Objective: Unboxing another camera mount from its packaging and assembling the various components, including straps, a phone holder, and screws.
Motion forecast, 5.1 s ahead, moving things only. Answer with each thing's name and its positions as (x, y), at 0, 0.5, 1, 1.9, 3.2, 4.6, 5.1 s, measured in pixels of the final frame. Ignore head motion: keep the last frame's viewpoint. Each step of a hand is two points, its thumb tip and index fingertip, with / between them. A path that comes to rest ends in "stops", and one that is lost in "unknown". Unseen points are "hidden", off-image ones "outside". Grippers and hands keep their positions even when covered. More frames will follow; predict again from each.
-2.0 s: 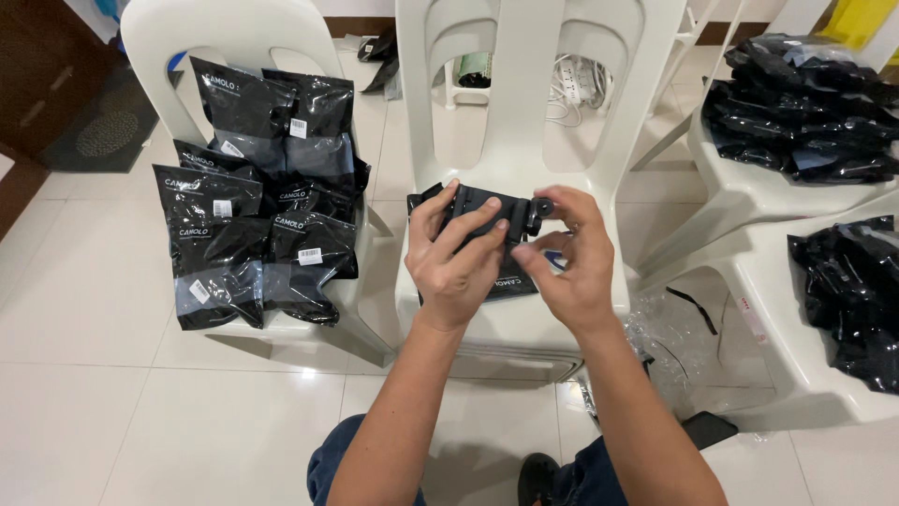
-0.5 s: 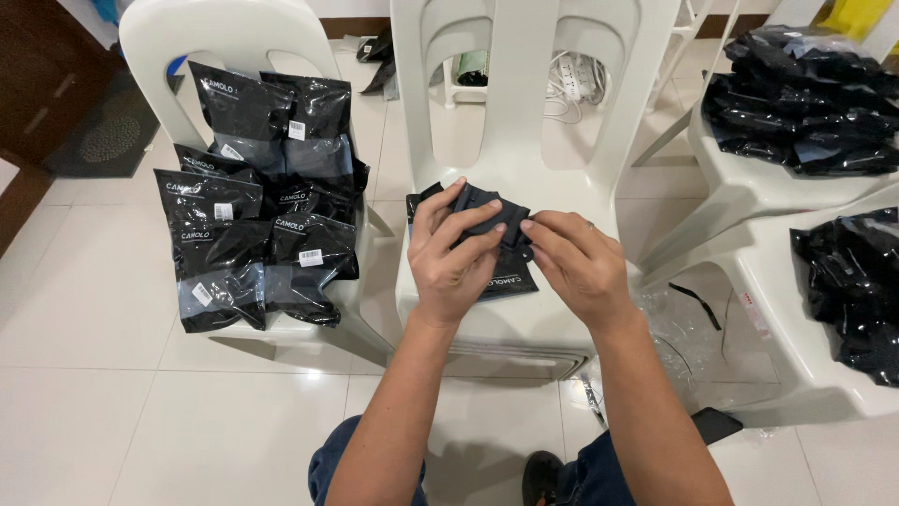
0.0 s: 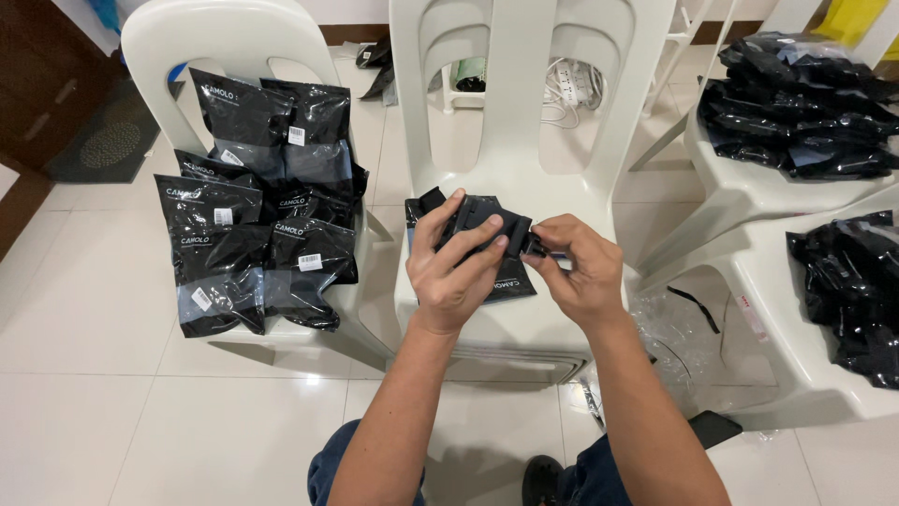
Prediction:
black phone holder clamp: (494, 228) (525, 227) (496, 256) (494, 278) (491, 263) (496, 276) (484, 273)
left hand: (504, 231)/(507, 242) (522, 237)/(524, 223) (514, 285)/(528, 233) (501, 319)/(510, 260) (493, 258)/(504, 250) (499, 315)/(502, 272) (492, 313)/(491, 270)
right hand: (528, 248)/(534, 234) (531, 250)/(549, 225) (522, 272)/(527, 238) (507, 294)/(507, 271) (489, 275)/(507, 283) (499, 293)/(513, 272) (492, 290)/(514, 276)

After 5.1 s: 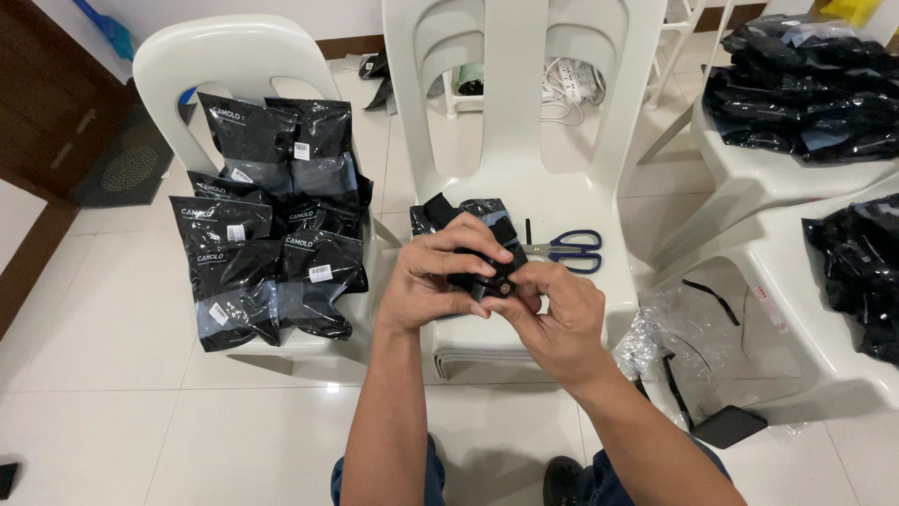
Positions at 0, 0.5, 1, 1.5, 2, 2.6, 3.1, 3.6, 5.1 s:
black phone holder clamp: (483, 278) (486, 278) (480, 279) (474, 275) (482, 244) (516, 248) (509, 223) (511, 226) (505, 248)
left hand: (492, 317)/(489, 275) (490, 318)/(481, 277) (494, 325)/(484, 295) (488, 323)/(478, 294) (507, 269)/(499, 233) (529, 259)/(532, 231) (498, 228)/(482, 194) (499, 230)/(481, 205) (528, 266)/(526, 223)
right hand: (493, 294)/(513, 279) (498, 290)/(504, 275) (497, 301)/(506, 283) (489, 299)/(500, 278) (509, 247)/(514, 236) (538, 239)/(537, 223) (539, 242)/(550, 218) (547, 235)/(551, 221) (531, 242)/(541, 237)

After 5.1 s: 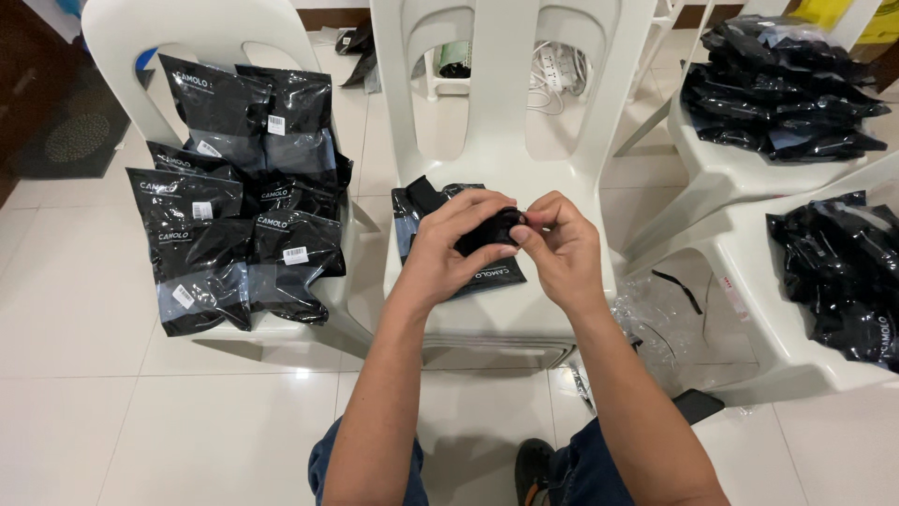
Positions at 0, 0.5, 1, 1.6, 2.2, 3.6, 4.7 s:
black phone holder clamp: (492, 231) (482, 220) (489, 214) (483, 204) (490, 209) (558, 209) (575, 233)
black head strap with mount: (424, 195) (424, 195) (424, 195) (424, 195) (424, 195) (457, 206) (498, 214)
left hand: (516, 248)/(516, 205) (487, 206)/(450, 198) (481, 209)/(468, 178) (467, 199)/(442, 192) (477, 203)/(448, 198) (438, 196)/(427, 189) (480, 229)/(480, 223)
right hand: (517, 225)/(527, 221) (490, 249)/(506, 201) (493, 246)/(507, 207) (541, 205)/(528, 201) (544, 211)/(532, 196) (562, 208)/(569, 190) (565, 216)/(570, 195)

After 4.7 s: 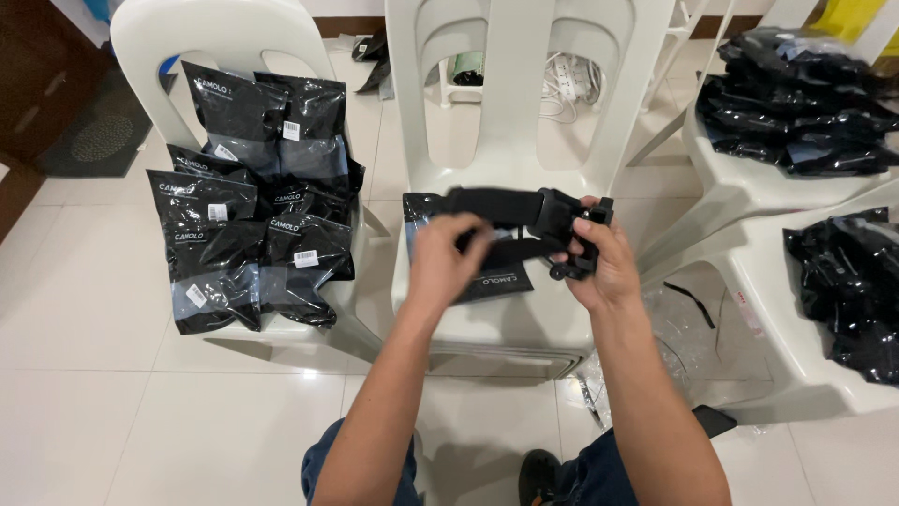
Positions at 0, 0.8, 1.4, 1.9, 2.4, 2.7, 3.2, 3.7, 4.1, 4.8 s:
black phone holder clamp: (586, 242) (549, 247) (558, 244) (572, 232) (582, 261) (589, 263) (605, 265) (597, 215) (613, 203) (587, 209)
black head strap with mount: (508, 221) (477, 216) (504, 221) (467, 217) (466, 212) (475, 216) (504, 217) (510, 218) (517, 237) (522, 242)
left hand: (489, 235)/(490, 229) (433, 216)/(419, 220) (506, 222)/(489, 230) (467, 219)/(434, 208) (476, 227)/(465, 183) (486, 238)/(473, 187) (512, 240)/(523, 191) (499, 218)/(518, 193) (508, 219)/(521, 221) (484, 214)/(538, 216)
right hand: (575, 224)/(582, 203) (535, 223)/(545, 219) (554, 208)/(554, 213) (607, 200)/(587, 194) (548, 270)/(619, 244) (564, 271)/(634, 251) (584, 257)/(649, 250) (591, 208)/(610, 183) (609, 209)/(636, 173) (567, 222)/(592, 173)

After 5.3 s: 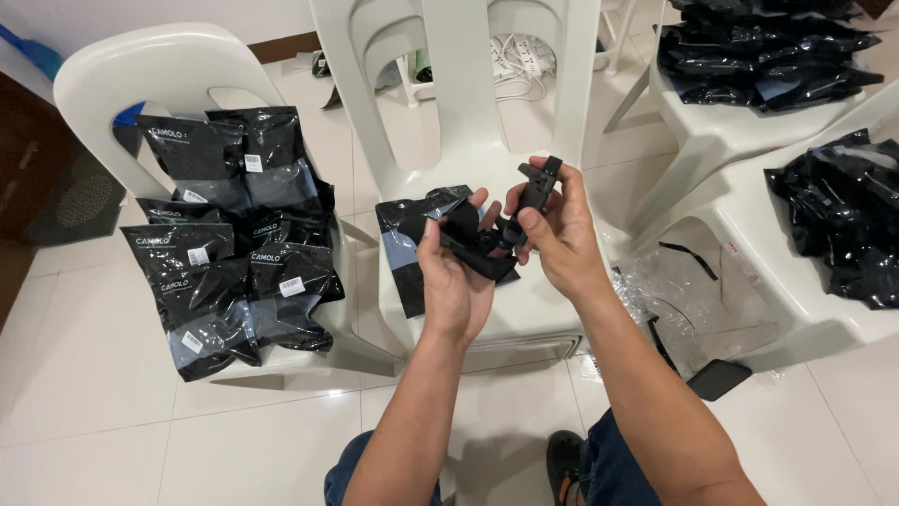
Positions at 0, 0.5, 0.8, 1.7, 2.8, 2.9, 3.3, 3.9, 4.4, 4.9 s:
black phone holder clamp: (532, 197) (539, 199) (485, 218) (361, 211) (382, 229) (378, 230) (338, 228) (360, 219) (375, 223) (395, 211)
black head strap with mount: (471, 238) (482, 299) (497, 294) (438, 279) (456, 284) (452, 284) (432, 285) (437, 283) (438, 288) (445, 281)
black thumb screw: hidden hidden hidden hidden hidden hidden hidden (488, 202) (440, 249) (450, 229)
left hand: (431, 221)/(476, 214) (476, 242)/(457, 233) (486, 247)/(497, 229) (376, 223)/(381, 193) (398, 230)/(402, 205) (393, 228)/(401, 202) (350, 227)/(356, 200) (375, 222)/(386, 196) (389, 227)/(402, 197) (405, 212)/(417, 190)
right hand: (525, 207)/(534, 162) (541, 211)/(534, 157) (491, 236)/(483, 187) (415, 271)/(433, 224) (435, 275)/(467, 228) (427, 281)/(459, 231) (474, 215)/(477, 212) (493, 213)/(499, 201) (443, 265)/(444, 257) (459, 241)/(463, 233)

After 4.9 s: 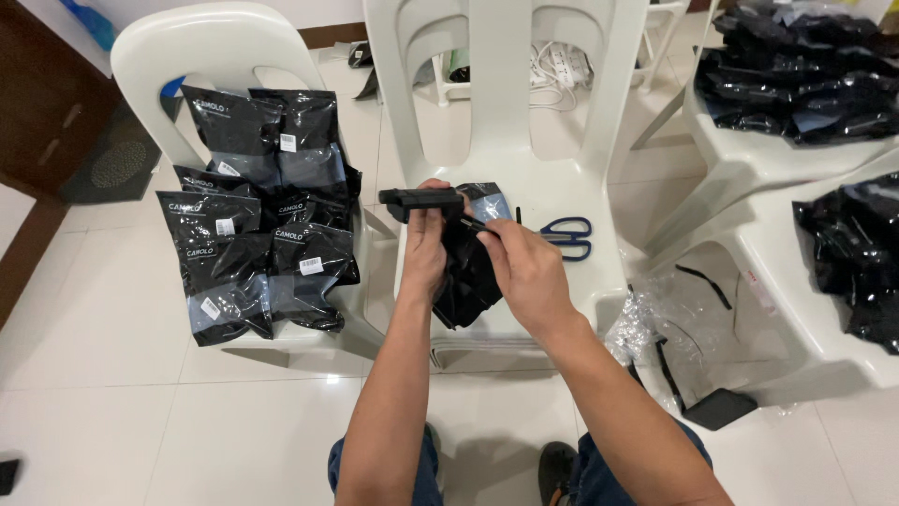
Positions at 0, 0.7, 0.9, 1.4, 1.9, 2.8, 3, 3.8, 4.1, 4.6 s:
black phone holder clamp: (423, 201) (427, 200) (435, 200) (433, 199) (434, 203) (432, 203) (431, 202) (439, 209) (431, 201) (430, 193)
right hand: (483, 236)/(487, 229) (475, 243)/(483, 232) (469, 247)/(497, 215) (482, 247)/(498, 228) (481, 247)/(498, 228) (467, 251)/(493, 215) (487, 241)/(486, 237) (493, 233)/(504, 238) (486, 240)/(480, 230) (492, 238)/(488, 223)

